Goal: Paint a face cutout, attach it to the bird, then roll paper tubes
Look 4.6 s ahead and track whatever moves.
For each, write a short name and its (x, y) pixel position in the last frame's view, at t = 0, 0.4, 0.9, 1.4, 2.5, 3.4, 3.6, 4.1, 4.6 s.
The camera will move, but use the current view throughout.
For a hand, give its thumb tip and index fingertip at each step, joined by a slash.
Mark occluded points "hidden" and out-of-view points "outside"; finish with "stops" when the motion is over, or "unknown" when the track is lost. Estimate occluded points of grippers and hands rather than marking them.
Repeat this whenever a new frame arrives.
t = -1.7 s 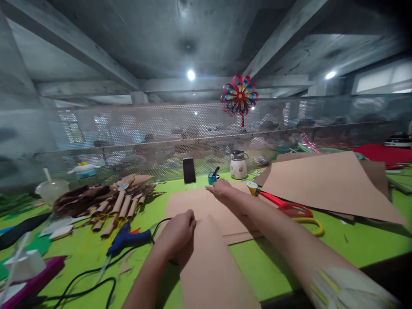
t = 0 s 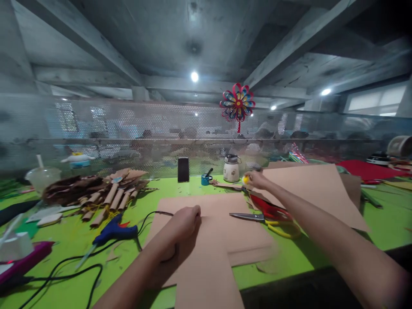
long tan paper strip: (206, 264) (207, 256) (208, 270) (203, 292) (204, 294) (203, 288) (204, 283) (203, 266) (202, 274)
small yellow paint cup: (247, 179) (229, 187) (228, 186) (232, 188) stops
blue hot glue gun: (114, 232) (114, 232) (114, 232) (114, 232) (116, 230) (94, 214) (94, 183) (120, 193) (125, 196)
left hand: (197, 218)/(199, 222) (199, 216)/(201, 219) (198, 220)/(202, 221) (201, 225)/(204, 225) (105, 240)/(97, 245) (76, 234)/(72, 222) (88, 192)/(80, 185) (113, 198)/(110, 196) (113, 192)/(111, 187)
right hand: (250, 181)/(246, 176) (228, 182)/(228, 179) (224, 184)/(223, 180) (213, 226)/(212, 227) (215, 231)/(212, 233) (214, 231)/(212, 233) (214, 231)/(211, 233) stops

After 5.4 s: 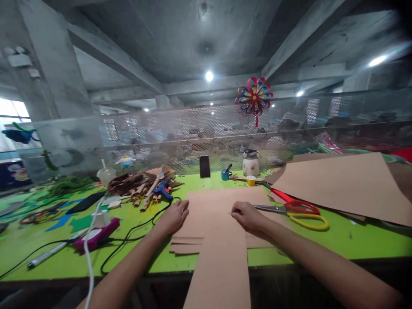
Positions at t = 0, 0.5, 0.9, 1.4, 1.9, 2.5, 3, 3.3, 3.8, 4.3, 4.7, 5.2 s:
long tan paper strip: (222, 261) (222, 262) (233, 262) (246, 276) (242, 277) (243, 280) (242, 277) (237, 279) stops
left hand: (188, 209)/(189, 202) (191, 192)/(192, 191) (227, 213)/(230, 216) (230, 215)/(226, 216) (230, 216)/(226, 216) (224, 217)/(224, 219) (222, 217)/(222, 217) (228, 217)/(226, 219) (226, 217)/(224, 218) (230, 217)/(227, 218) (227, 218)/(226, 219) (222, 219)/(221, 220)

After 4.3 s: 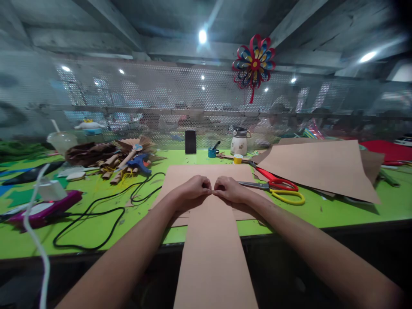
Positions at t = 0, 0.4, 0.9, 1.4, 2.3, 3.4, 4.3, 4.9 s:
left hand: (212, 193)/(209, 193) (209, 194)/(208, 195) (203, 194)/(203, 195) (198, 193)/(198, 194) (209, 194)/(209, 195) (197, 194)/(200, 195) (191, 195)/(196, 196) (196, 190)/(197, 191)
right hand: (214, 193)/(217, 194) (215, 193)/(216, 193) (221, 194)/(221, 194) (225, 193)/(225, 195) (216, 192)/(214, 194) (226, 193)/(225, 196) (231, 192)/(227, 195) (223, 188)/(222, 191)

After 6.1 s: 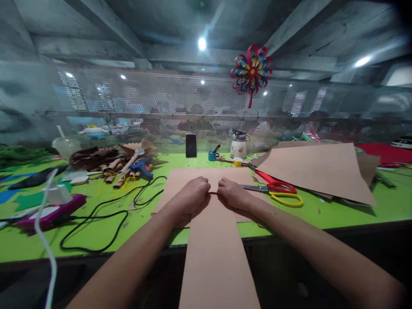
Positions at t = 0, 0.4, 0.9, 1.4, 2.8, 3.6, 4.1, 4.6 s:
long tan paper strip: (216, 251) (219, 249) (219, 248) (220, 251) (220, 253) (218, 239) (234, 210) (229, 215)
left hand: (207, 193)/(206, 196) (210, 194)/(209, 199) (210, 197)/(209, 203) (210, 198)/(210, 202) (210, 197)/(210, 202) (203, 193)/(203, 198) (182, 176)/(186, 172) (206, 187)/(208, 176)
right hand: (219, 194)/(221, 198) (221, 199)/(220, 202) (219, 197)/(221, 202) (220, 197)/(217, 198) (230, 196)/(228, 200) (227, 196)/(224, 198) (236, 188)/(229, 184) (235, 193)/(229, 193)

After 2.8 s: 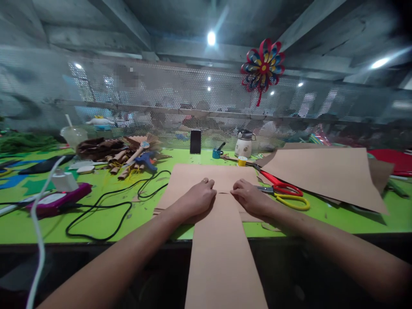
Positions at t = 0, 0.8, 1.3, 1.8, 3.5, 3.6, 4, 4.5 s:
long tan paper strip: (222, 251) (218, 239) (240, 210) (236, 212) (219, 196) stops
black smartphone: (196, 142) (196, 142) (196, 142) (196, 142) (192, 143) (192, 143) (204, 145) (212, 167)
left hand: (214, 194)/(214, 199) (208, 190)/(207, 194) (187, 171)/(191, 168) (211, 183)/(213, 173) unknown
right hand: (235, 195)/(232, 199) (231, 194)/(228, 196) (241, 187)/(234, 182) (240, 192)/(234, 191) (192, 141)/(193, 142) (193, 139)/(194, 141) (205, 141)/(210, 149) (217, 165)/(215, 168)

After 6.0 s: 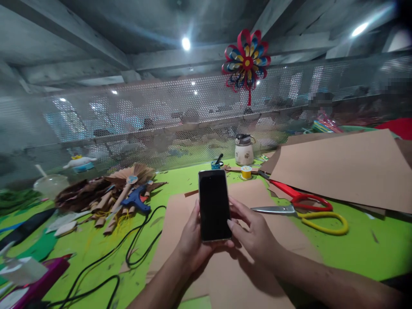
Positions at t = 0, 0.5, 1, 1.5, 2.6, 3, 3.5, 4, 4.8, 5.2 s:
black smartphone: (214, 205) (214, 204) (214, 205) (222, 211) (217, 207) (217, 206) (224, 209) (220, 208) (219, 208) (216, 206)
right hand: (229, 222)/(222, 198) (228, 224)/(223, 197) (217, 241)/(215, 209) (226, 210)/(223, 211) (226, 211)/(221, 207) (224, 217)/(222, 214) (223, 210)/(223, 213) (220, 221)/(221, 212) (225, 212)/(221, 214) (233, 208)/(231, 195)

